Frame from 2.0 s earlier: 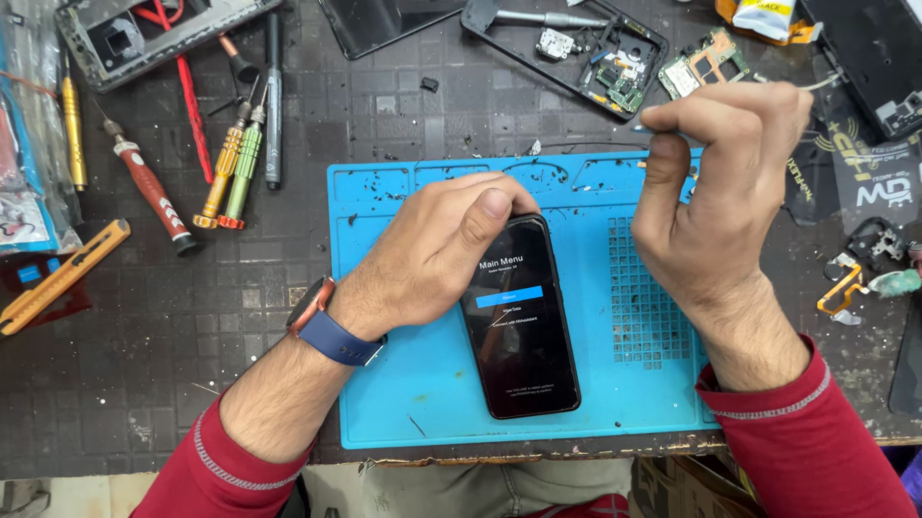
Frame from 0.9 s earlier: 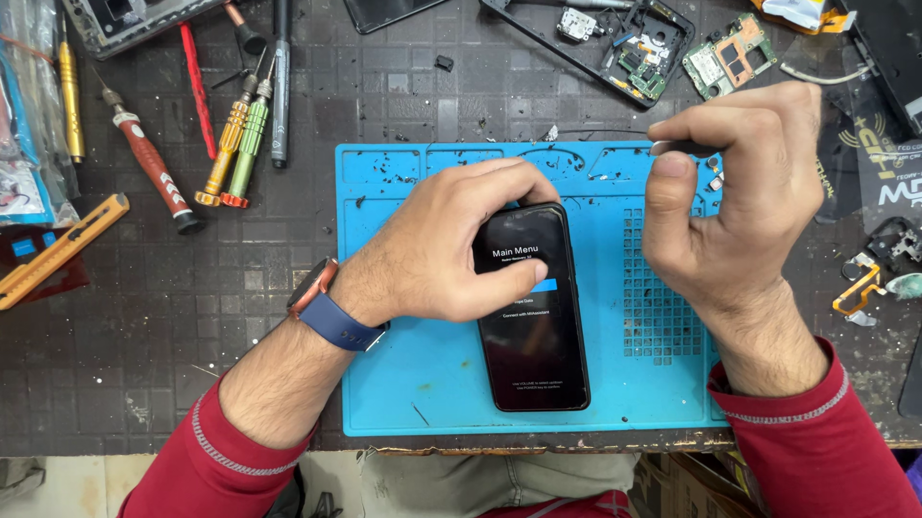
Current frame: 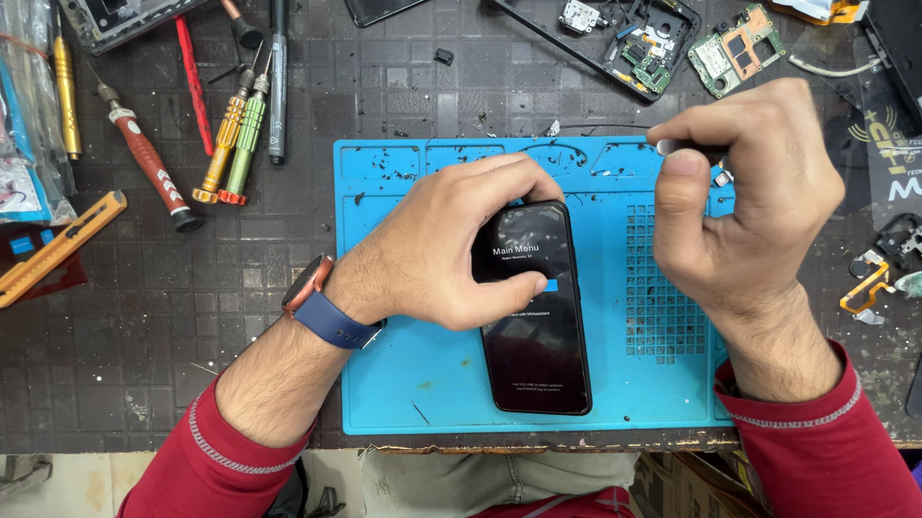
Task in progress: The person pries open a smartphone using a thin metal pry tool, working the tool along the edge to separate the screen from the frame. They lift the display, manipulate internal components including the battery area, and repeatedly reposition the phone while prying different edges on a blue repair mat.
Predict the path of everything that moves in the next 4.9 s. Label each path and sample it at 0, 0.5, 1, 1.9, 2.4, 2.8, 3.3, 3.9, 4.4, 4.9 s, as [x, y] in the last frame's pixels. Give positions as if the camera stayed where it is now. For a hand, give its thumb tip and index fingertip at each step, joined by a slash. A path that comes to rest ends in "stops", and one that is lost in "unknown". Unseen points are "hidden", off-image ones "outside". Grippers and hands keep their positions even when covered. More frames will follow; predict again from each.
metal tweezers: [689, 148] [670, 174] [660, 184] [617, 235] [832, 121] [753, 137] [709, 170] [702, 182] stops
left hand: [532, 286]/[549, 212] [509, 272]/[541, 212] [516, 273]/[537, 215] stops
right hand: [678, 138]/[678, 146] [624, 190]/[635, 175] [611, 210]/[609, 178] [624, 249]/[610, 230] [806, 149]/[797, 130] [688, 169]/[722, 131] [637, 210]/[669, 171] [620, 224]/[658, 199] stops

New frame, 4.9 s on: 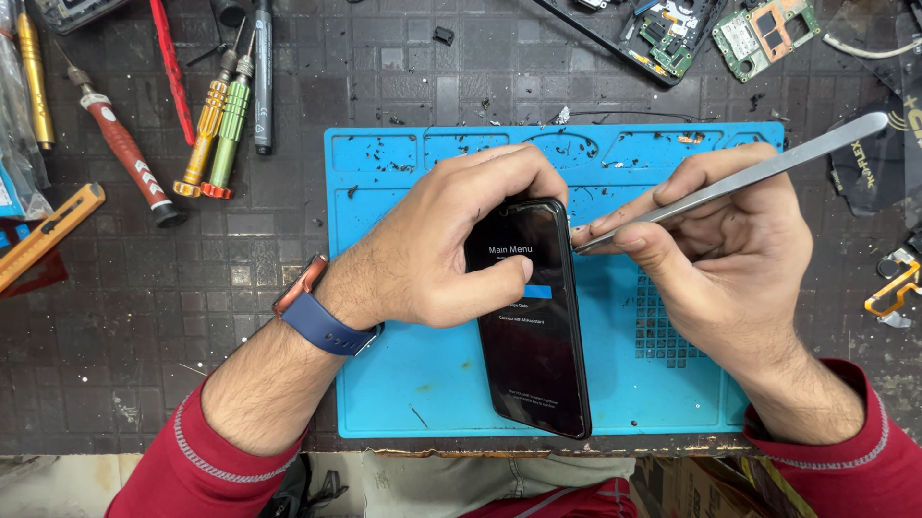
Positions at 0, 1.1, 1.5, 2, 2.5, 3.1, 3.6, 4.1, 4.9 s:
metal tweezers: [730, 184] [759, 198] [743, 213] [743, 216] [746, 213] [745, 213] [743, 216] stops
right hand: [632, 223]/[679, 200] [655, 224]/[696, 190] [631, 244]/[663, 210] [635, 247]/[670, 212] [635, 245]/[671, 209] [632, 241]/[671, 210] [634, 241]/[673, 209] [633, 249]/[678, 213] [630, 250]/[673, 215]

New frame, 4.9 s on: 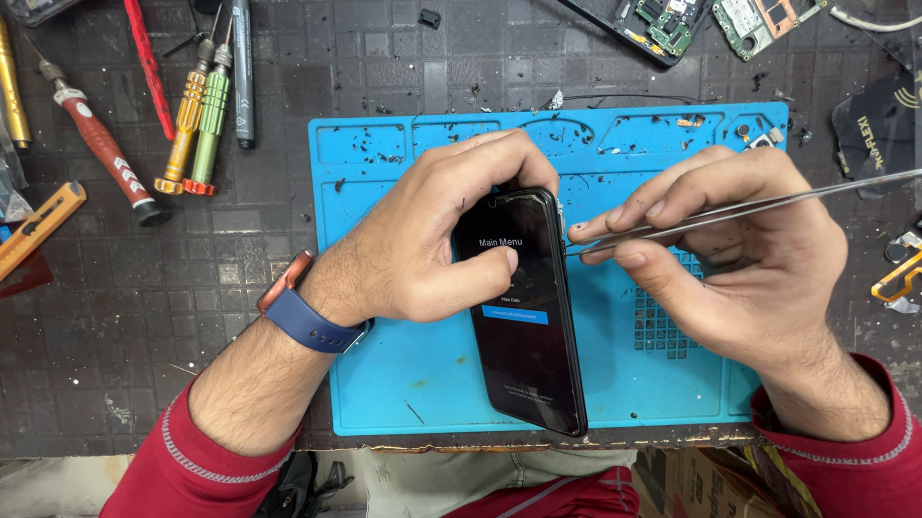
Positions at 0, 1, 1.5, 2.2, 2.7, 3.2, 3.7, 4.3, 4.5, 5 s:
black smartphone with open back: [520, 311] [519, 311] [512, 321] [459, 341] [459, 348] [459, 352] [460, 349] [459, 343] [457, 345] [458, 357]
metal tweezers: [748, 209] [751, 197] [771, 185] [548, 276] [538, 283] [519, 282] [541, 285] [559, 262] [563, 264] [573, 268]
left hand: [499, 263]/[527, 207] [500, 262]/[527, 209] [528, 240]/[505, 222] [441, 206]/[424, 245] [443, 215]/[430, 253] [451, 216]/[432, 253] [451, 213]/[432, 251] [447, 236]/[433, 261] [456, 243]/[432, 261] [457, 248]/[445, 271]
right hand: [626, 240]/[672, 202] [658, 225]/[687, 192] [703, 227]/[675, 213] [514, 298]/[518, 277] [509, 307]/[504, 280] [506, 298]/[510, 275] [518, 295]/[520, 268] [515, 287]/[535, 208] [514, 292]/[527, 209] [515, 301]/[522, 225]

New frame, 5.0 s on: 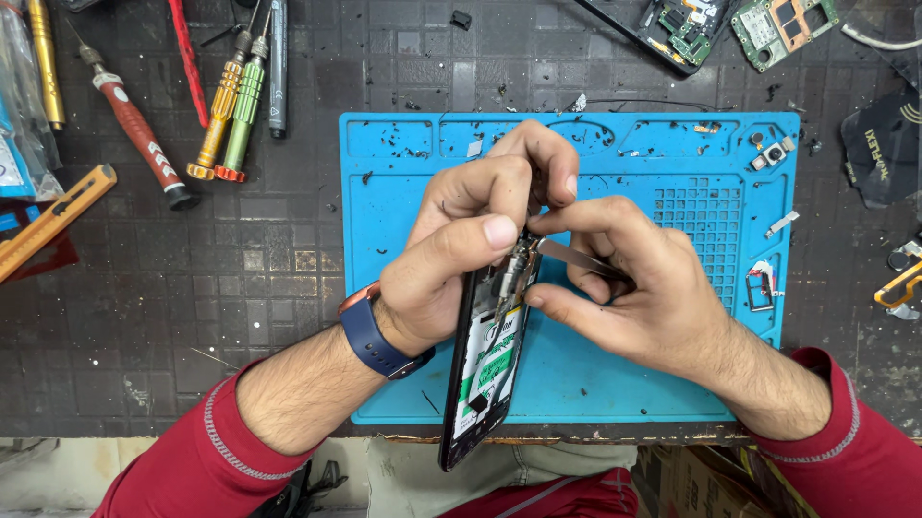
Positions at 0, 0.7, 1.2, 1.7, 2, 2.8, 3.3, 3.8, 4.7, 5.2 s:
black smartphone with open back: [488, 342] [494, 340] [493, 324] [497, 321] [498, 321] [506, 327] [510, 332] [540, 300] [543, 285] [568, 294]
metal tweezers: [592, 265] [599, 227] [603, 210] [606, 215] [607, 215] [625, 217] [615, 244] [664, 221] [735, 165] [707, 217]
left hand: [495, 236]/[474, 261] [500, 229]/[479, 259] [501, 191]/[513, 206] [508, 198]/[525, 198] [508, 207]/[523, 198] [501, 246]/[540, 190] [518, 245]/[542, 193] [533, 177]/[590, 179] [496, 163]/[612, 184] [545, 188]/[590, 173]
right hand: [534, 295]/[545, 222] [560, 267]/[559, 232] [562, 250]/[566, 226] [563, 252]/[561, 222] [565, 256]/[567, 226] [578, 271]/[576, 228] [575, 290]/[604, 287] [621, 243]/[601, 226] [686, 171]/[674, 161] [637, 247]/[644, 177]

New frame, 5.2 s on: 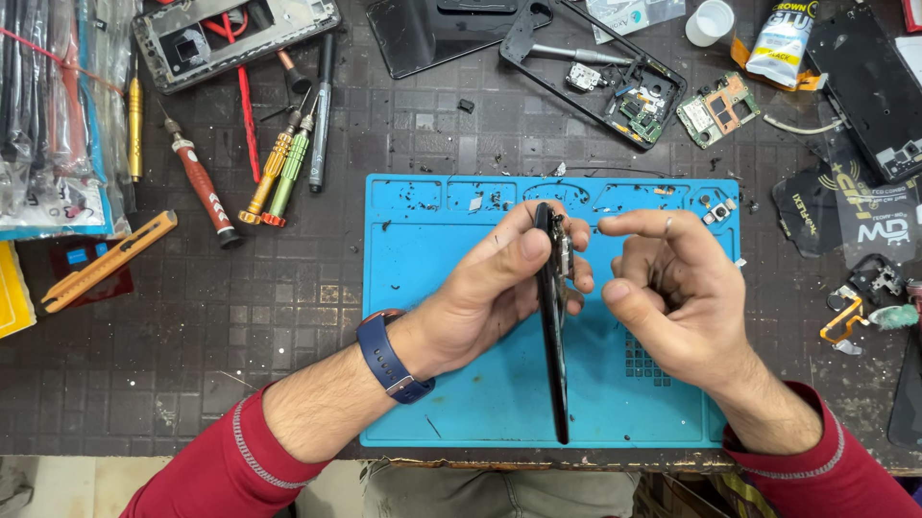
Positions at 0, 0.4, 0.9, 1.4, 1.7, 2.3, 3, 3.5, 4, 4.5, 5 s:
black smartphone with open back: [553, 319] [583, 314] [577, 314] [573, 318] [573, 318] [558, 313] [527, 318] [505, 315] [511, 322] [526, 327] [528, 328]
metal tweezers: [664, 259] [657, 250] [651, 255] [646, 263] [648, 264] [671, 225] [610, 292] [627, 281] [598, 309] [573, 352] [593, 329]
left hand: [531, 232]/[569, 223] [555, 235]/[575, 208] [561, 253]/[561, 201] [562, 270]/[550, 214] [572, 294]/[554, 230] [561, 278]/[545, 224] [550, 266]/[542, 197] [516, 255]/[555, 201] [521, 247]/[548, 219] [546, 256]/[552, 228] [536, 242]/[553, 222]
right hand: [610, 283]/[612, 227] [610, 281]/[623, 222] [610, 279]/[619, 240] [608, 290]/[618, 257] [609, 294]/[619, 264] [665, 253]/[637, 238] [596, 300]/[572, 267] [586, 292]/[585, 273] [570, 303]/[545, 268] [575, 311]/[554, 279] [578, 298]/[569, 271]

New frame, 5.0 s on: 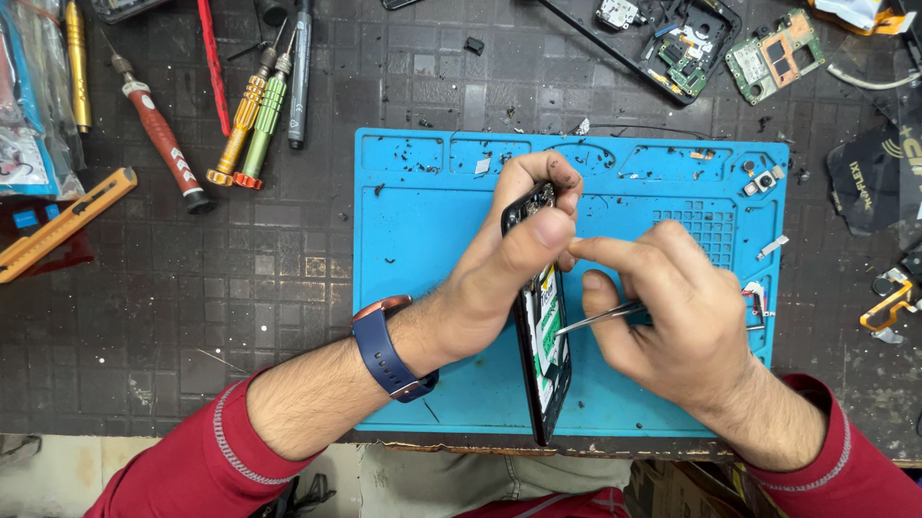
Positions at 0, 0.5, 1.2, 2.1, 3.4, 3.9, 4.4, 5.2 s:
black smartphone with open back: [540, 314] [582, 312] [588, 313] [588, 309] [595, 300] stops
metal tweezers: [612, 314] [685, 314] [666, 299] [681, 284] [662, 328] [665, 331] [663, 328] [657, 317]
left hand: [556, 217]/[572, 190] [569, 221]/[594, 182] [582, 241]/[591, 192] [600, 251]/[584, 194] [602, 242]/[596, 178] [603, 245]/[594, 188] [604, 249]/[593, 188] [604, 253]/[590, 189]
right hand: [596, 277]/[589, 247] [612, 286]/[654, 200] [628, 256]/[634, 206] [657, 275]/[683, 211] [659, 282]/[682, 251] [664, 275]/[686, 259] [663, 270]/[686, 255] [660, 271]/[680, 250]

